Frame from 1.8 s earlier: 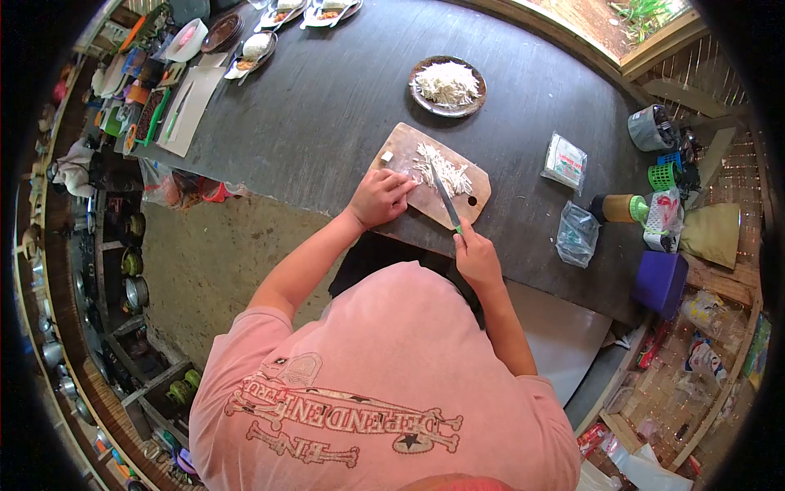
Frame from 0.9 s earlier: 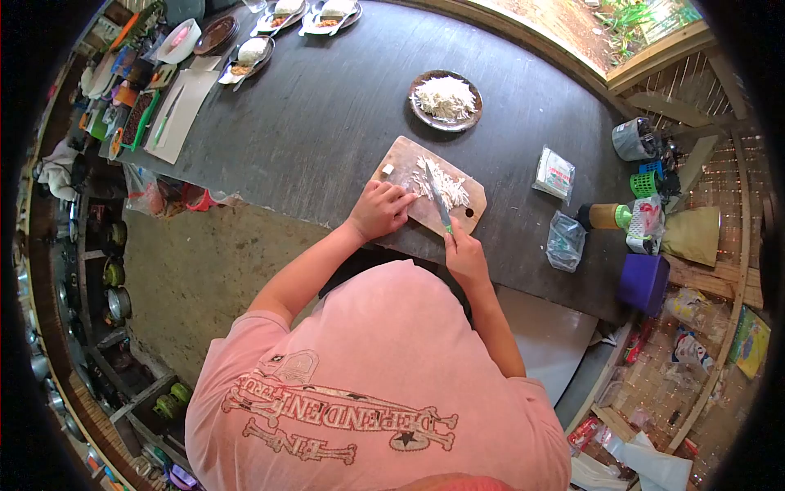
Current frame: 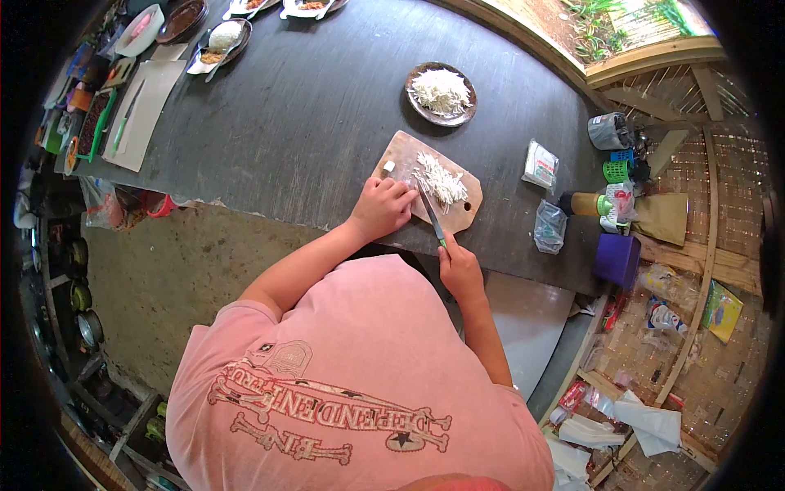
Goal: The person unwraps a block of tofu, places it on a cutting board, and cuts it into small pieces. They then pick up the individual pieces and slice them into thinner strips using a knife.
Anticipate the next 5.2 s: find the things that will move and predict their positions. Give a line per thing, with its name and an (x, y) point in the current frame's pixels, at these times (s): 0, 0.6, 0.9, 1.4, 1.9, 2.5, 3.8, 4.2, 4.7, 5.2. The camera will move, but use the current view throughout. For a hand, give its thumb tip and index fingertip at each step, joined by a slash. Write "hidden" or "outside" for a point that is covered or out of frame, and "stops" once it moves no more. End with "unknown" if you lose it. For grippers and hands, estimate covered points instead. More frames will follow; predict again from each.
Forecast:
green-handled knife: (433, 218) (432, 219) (434, 224) (436, 217) (431, 212) (430, 212) (450, 207) (472, 206) (465, 188) (428, 173)
small white tofu cube: (389, 166) (389, 166) (389, 166) (389, 166) (389, 166) (389, 166) (390, 164) (382, 169) (436, 202) (419, 209)
left hand: (408, 204)/(415, 191) (406, 204)/(411, 193) (407, 204)/(412, 190) (407, 203)/(412, 191) (407, 202)/(413, 190) (407, 203)/(413, 192) (392, 167)/(389, 157) (387, 170)/(381, 165) (439, 206)/(437, 196) (419, 218)/(422, 204)
right hand: (440, 246)/(444, 228) (437, 241)/(440, 224) (439, 250)/(440, 233) (442, 246)/(447, 228) (436, 238)/(441, 223) (435, 238)/(440, 221) (465, 230)/(463, 213) (487, 232)/(482, 215) (471, 216)/(470, 199) (420, 207)/(425, 201)

